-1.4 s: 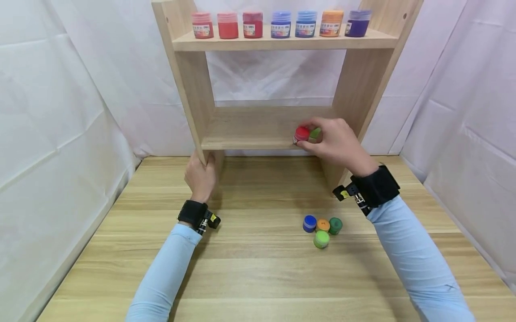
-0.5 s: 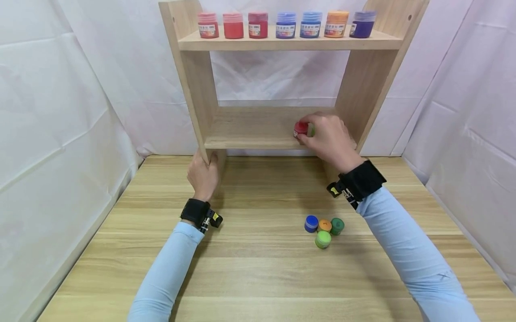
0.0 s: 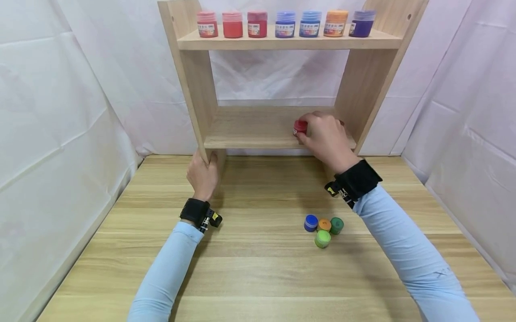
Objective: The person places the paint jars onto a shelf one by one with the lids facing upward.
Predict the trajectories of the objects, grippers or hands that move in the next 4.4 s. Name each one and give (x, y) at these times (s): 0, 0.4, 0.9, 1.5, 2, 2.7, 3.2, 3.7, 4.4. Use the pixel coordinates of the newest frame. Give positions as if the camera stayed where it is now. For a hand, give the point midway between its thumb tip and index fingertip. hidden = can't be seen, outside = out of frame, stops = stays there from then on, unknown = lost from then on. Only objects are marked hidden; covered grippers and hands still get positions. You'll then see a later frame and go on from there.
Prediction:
small blue paint jar: (310, 223) (310, 223) (310, 223) (310, 223) (310, 223) (310, 223) (313, 223) (312, 219) (314, 212)
right hand: (299, 128) (301, 125) (304, 171) (313, 197) (312, 204) (301, 217) (303, 221) (304, 217) (308, 213)

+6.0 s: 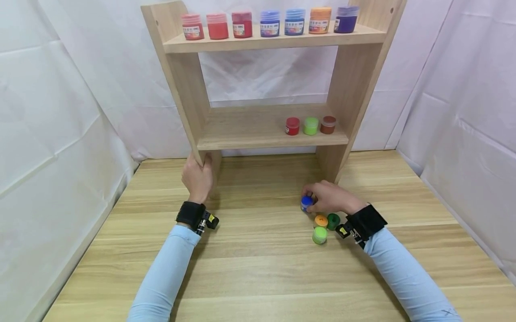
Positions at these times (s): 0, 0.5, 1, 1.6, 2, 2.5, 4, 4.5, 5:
small blue paint jar: (306, 204) (305, 200) (302, 194) (287, 178) (277, 160) (276, 137) (271, 128) stops
right hand: (305, 206) (303, 202) (300, 195) (285, 179) (275, 161) (274, 134) (269, 125) (269, 127) (296, 142)

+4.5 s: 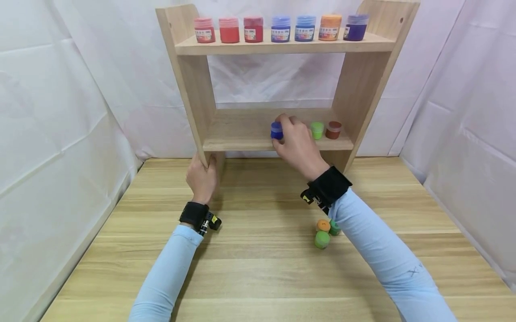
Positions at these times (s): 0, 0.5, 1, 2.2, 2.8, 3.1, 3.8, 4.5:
small orange paint jar: (323, 226) (323, 226) (323, 226) (322, 225) (319, 220) (317, 215) (318, 204) (318, 204)
right hand: (275, 130) (302, 145) (312, 206) (319, 227) (317, 221) (316, 216) (317, 207) (316, 208)

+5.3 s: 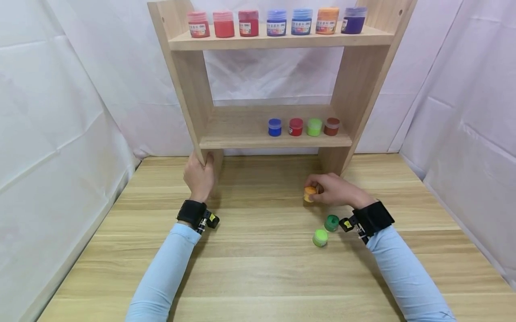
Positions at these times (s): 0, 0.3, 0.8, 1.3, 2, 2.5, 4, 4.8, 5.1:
small orange paint jar: (310, 194) (308, 191) (290, 180) (267, 170) (257, 139) (257, 131) stops
right hand: (309, 194) (305, 191) (286, 181) (263, 171) (252, 140) (250, 130) (254, 130) (307, 206) (313, 225)

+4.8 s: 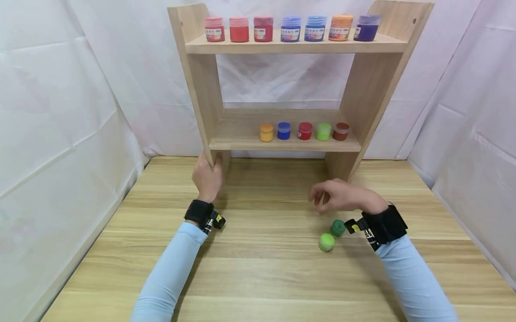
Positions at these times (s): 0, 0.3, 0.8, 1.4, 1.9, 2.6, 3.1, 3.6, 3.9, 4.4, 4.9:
small light green paint jar: (327, 242) (327, 242) (325, 242) (324, 237) (323, 229) (317, 219) (315, 212) (314, 209) (313, 207) stops
right hand: (314, 209) (320, 228) (316, 236) (315, 233) (318, 229) (316, 223) (313, 216) (312, 213) (310, 210) stops

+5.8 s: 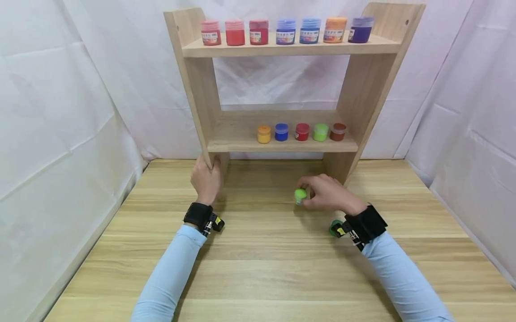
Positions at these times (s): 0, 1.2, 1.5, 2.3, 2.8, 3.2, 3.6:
small light green paint jar: (301, 197) (252, 144) (249, 139) (246, 135) stops
right hand: (299, 197) (250, 143) (245, 138) (244, 131) (252, 134) (272, 181) (290, 204)

